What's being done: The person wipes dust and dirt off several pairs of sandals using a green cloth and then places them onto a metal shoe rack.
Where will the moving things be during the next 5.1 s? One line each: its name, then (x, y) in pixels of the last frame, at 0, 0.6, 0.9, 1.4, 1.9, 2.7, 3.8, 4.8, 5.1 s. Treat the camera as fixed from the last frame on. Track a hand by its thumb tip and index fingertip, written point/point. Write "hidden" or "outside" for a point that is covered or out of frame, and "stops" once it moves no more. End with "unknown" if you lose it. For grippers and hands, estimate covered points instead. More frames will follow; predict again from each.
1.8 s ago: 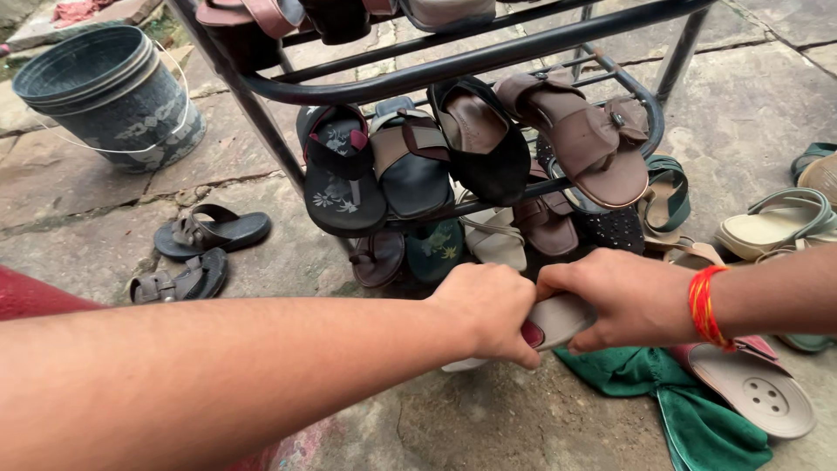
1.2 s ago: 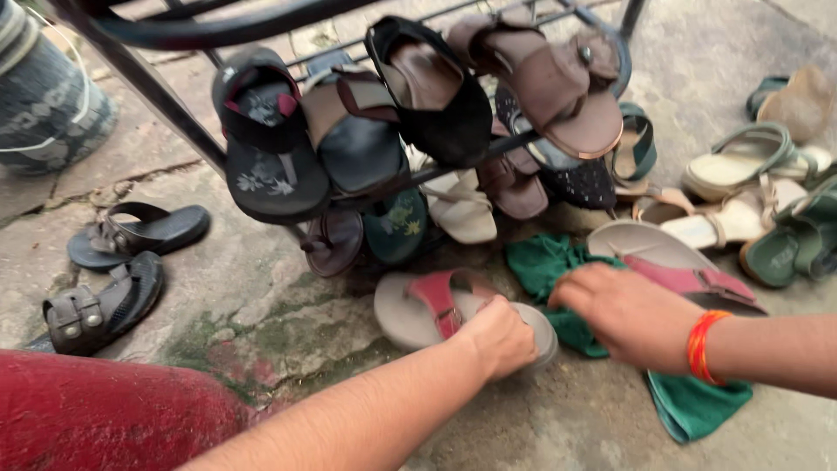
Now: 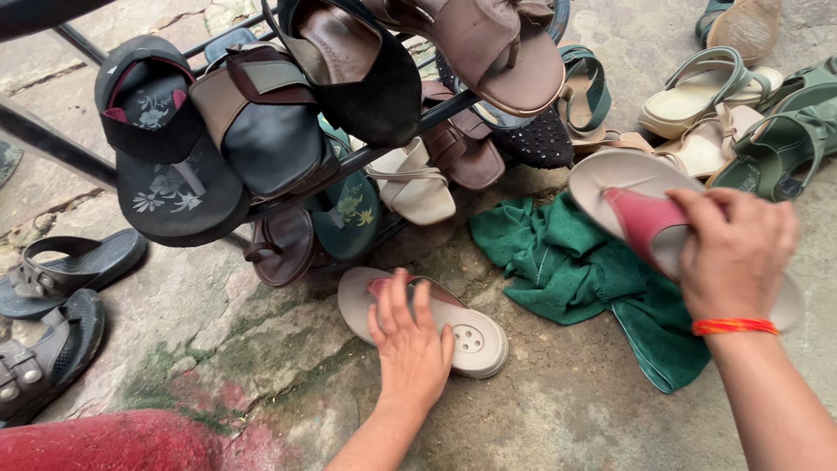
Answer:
beige sandal with red strap: (424, 322) (364, 362) (352, 367) (345, 352) stops
beige sandal with red strap: (674, 238) (509, 354) (435, 355) (435, 355) (435, 355) (435, 355) (435, 355) (461, 343) (483, 336)
green cloth: (595, 277) (595, 277) (595, 277) (581, 265) (471, 298) (464, 320) (480, 278) (562, 319) (541, 322)
left hand: (449, 329)/(421, 283) (352, 341)/(361, 301) (365, 332)/(355, 278) (455, 310)/(440, 278) (488, 316)/(472, 283) (444, 262)/(476, 270) (461, 281)/(461, 234) (408, 315)/(415, 290) (454, 300)/(439, 278)
right hand: (699, 227)/(674, 209) (538, 286)/(530, 270) (501, 310)/(497, 254) (592, 268)/(609, 239) (491, 263)/(466, 213) (485, 343)/(504, 250) (527, 283)/(536, 197) (553, 303)/(550, 279) (532, 305)/(542, 281)

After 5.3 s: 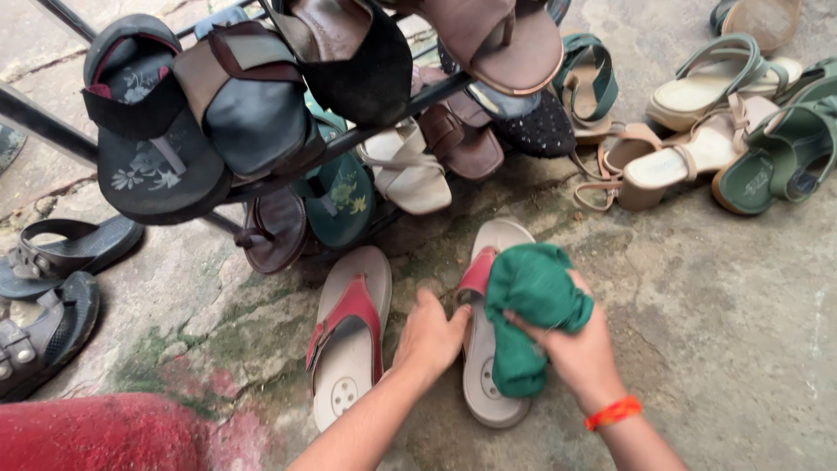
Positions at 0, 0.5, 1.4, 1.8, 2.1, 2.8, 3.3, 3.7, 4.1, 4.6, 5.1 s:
beige sandal with red strap: (487, 324) (466, 350) (438, 288) (428, 288) (430, 287) (422, 313) (437, 309) (509, 326) (523, 309) (465, 345) (409, 368)
green cloth: (534, 311) (477, 284) (420, 310) (396, 393) (403, 381) (461, 268) (465, 316) (613, 245) (656, 266) (533, 303) (458, 329)
left hand: (467, 306)/(431, 297) (481, 351)/(422, 316) (399, 306)/(435, 312) (408, 276)/(448, 291) (409, 283)/(455, 304) (409, 291)/(415, 322) (432, 282)/(427, 285) (477, 323)/(469, 300) (484, 273)/(489, 274) (449, 258)/(460, 278) (415, 278)/(420, 299)
right hand: (507, 317)/(529, 273) (461, 281)/(465, 261) (421, 381)/(399, 322) (409, 446)/(393, 410) (418, 423)/(401, 399) (464, 292)/(452, 262) (454, 348)/(445, 310) (595, 257)/(610, 217) (666, 274)/(642, 224) (525, 330)/(504, 286) (457, 336)/(447, 302)

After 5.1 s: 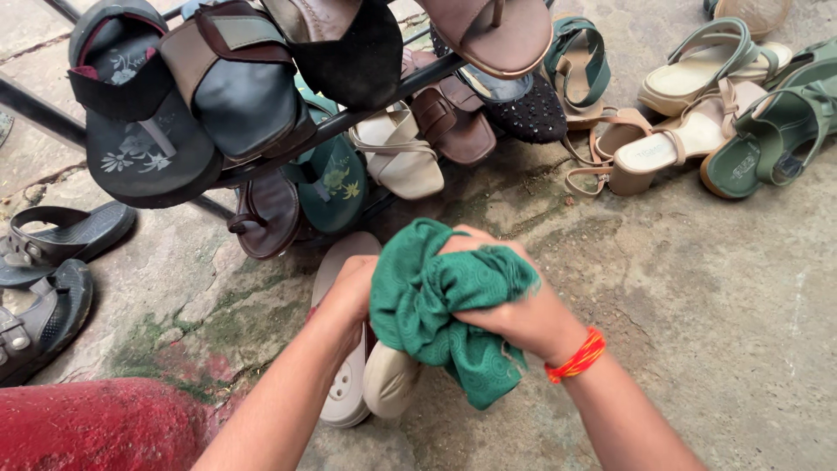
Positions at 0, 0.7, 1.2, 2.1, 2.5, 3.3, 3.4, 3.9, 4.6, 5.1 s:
beige sandal with red strap: (399, 347) (409, 343) (420, 357) (436, 345) (477, 329) (471, 307) (473, 304) (461, 293) (463, 288) (458, 279)
green cloth: (447, 307) (471, 308) (458, 275) (487, 270) (544, 289) (542, 291) (545, 281) (507, 274) (490, 243) (499, 276)
left hand: (406, 263)/(411, 284) (420, 247)/(426, 272) (412, 282)/(410, 296) (431, 256)/(437, 284) (436, 233)/(447, 274) (497, 308)/(480, 309) (483, 292)/(474, 306) (497, 330)/(460, 273) (490, 383)/(479, 304) (448, 363)/(466, 314)
right hand: (446, 315)/(436, 282) (454, 325)/(449, 296) (460, 286)/(453, 257) (481, 254)/(479, 245) (539, 273)/(529, 268) (533, 295)/(552, 233) (537, 286)/(557, 228) (502, 287)/(509, 249) (493, 233)/(491, 204) (518, 277)/(501, 239)

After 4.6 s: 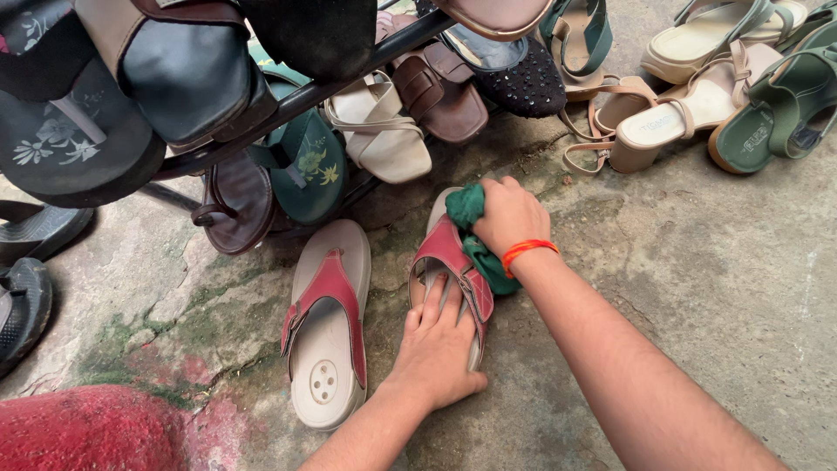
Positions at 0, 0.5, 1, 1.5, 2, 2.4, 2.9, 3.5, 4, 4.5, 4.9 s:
beige sandal with red strap: (450, 283) (444, 274) (455, 276) (453, 268) (457, 275) (470, 272) (453, 275) (462, 289) (464, 296) (465, 289) (465, 273)
green cloth: (479, 233) (489, 269) (518, 264) (518, 270) (519, 282) (580, 236) (501, 282) (543, 223) (492, 261) (489, 242) (511, 214)
left hand: (481, 386)/(467, 300) (435, 366)/(453, 312) (426, 354)/(470, 290) (462, 361)/(459, 283) (477, 334)/(474, 293) (468, 346)/(459, 321) (455, 329)/(410, 244) (445, 336)/(441, 259) (442, 344)/(446, 272) (436, 333)/(434, 260) (454, 317)/(432, 247)
right hand: (481, 222)/(479, 190) (509, 270)/(491, 228) (511, 271)/(514, 231) (505, 290)/(494, 251) (516, 299)/(511, 260) (575, 217)/(596, 210) (507, 287)/(511, 258) (531, 209)/(552, 177) (466, 257)/(499, 238) (459, 244)/(476, 220) (524, 214)/(520, 181)

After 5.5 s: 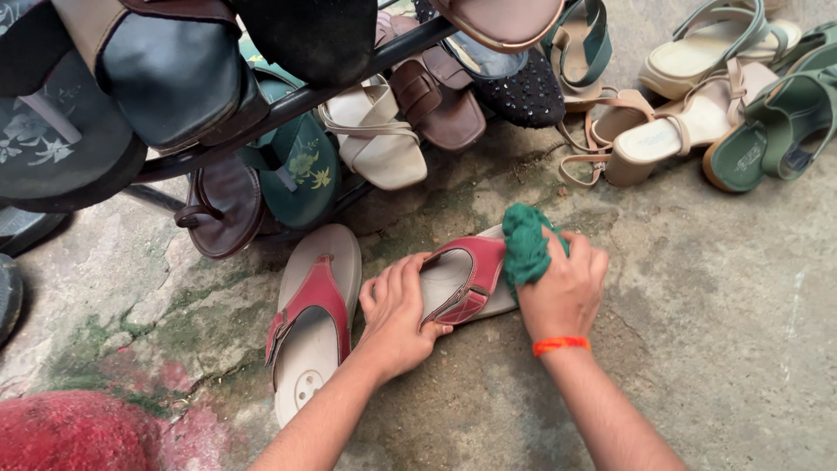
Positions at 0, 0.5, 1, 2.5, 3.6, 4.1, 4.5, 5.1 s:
beige sandal with red strap: (458, 280) (459, 265) (461, 263) (450, 261) (465, 266) (460, 298) (465, 288) (447, 284)
green cloth: (527, 245) (525, 297) (445, 253) (495, 248) (536, 303) (534, 308) (556, 285) (478, 332)
left hand: (448, 331)/(425, 253) (451, 318)/(420, 243) (430, 315)/(401, 241) (453, 323)/(416, 243) (453, 270)/(473, 222) (445, 280)/(474, 238) (434, 270)/(423, 215) (430, 276)/(405, 232)
right hand: (519, 253)/(536, 229) (522, 270)/(535, 260) (429, 267)/(429, 223) (493, 260)/(483, 204) (551, 297)/(545, 256) (553, 306)/(545, 261) (570, 299)/(570, 239) (497, 356)/(467, 311)

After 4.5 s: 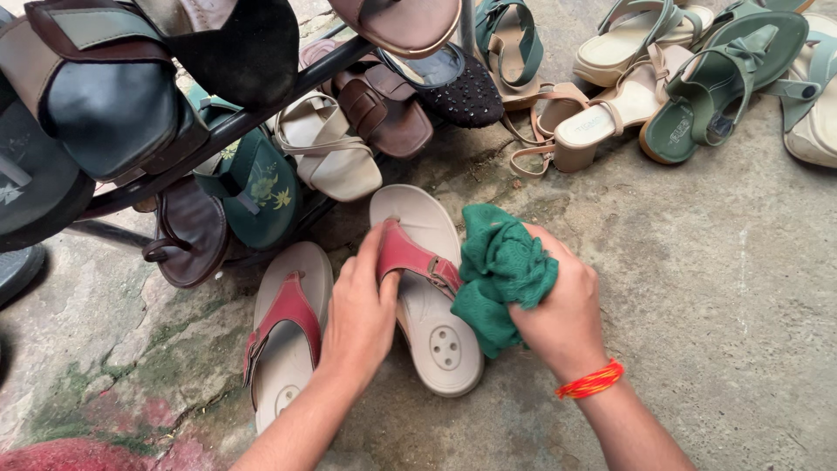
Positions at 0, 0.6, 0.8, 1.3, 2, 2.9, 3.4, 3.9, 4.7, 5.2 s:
beige sandal with red strap: (425, 288) (410, 286) (408, 286) (408, 284) (410, 286) (413, 291) (411, 286) (421, 300) (429, 307) (426, 295)
green cloth: (502, 272) (441, 328) (441, 332) (411, 327) (401, 321) (472, 312) (446, 304) (464, 311) (477, 261) (458, 209)
left hand: (394, 274)/(378, 223) (392, 280)/(366, 242) (395, 280)/(374, 243) (393, 276)/(371, 239) (393, 270)/(366, 255) (413, 293)/(374, 240) (413, 320)/(394, 257) (416, 354)/(397, 278) (395, 300)/(391, 280) (398, 302)/(403, 298)
right hand: (516, 284)/(509, 228) (461, 349)/(428, 309) (455, 354)/(430, 303) (429, 330)/(393, 290) (397, 315)/(400, 309) (476, 310)/(479, 273) (430, 338)/(445, 255) (441, 334)/(445, 261) (448, 274)/(477, 230) (451, 208)/(478, 180)

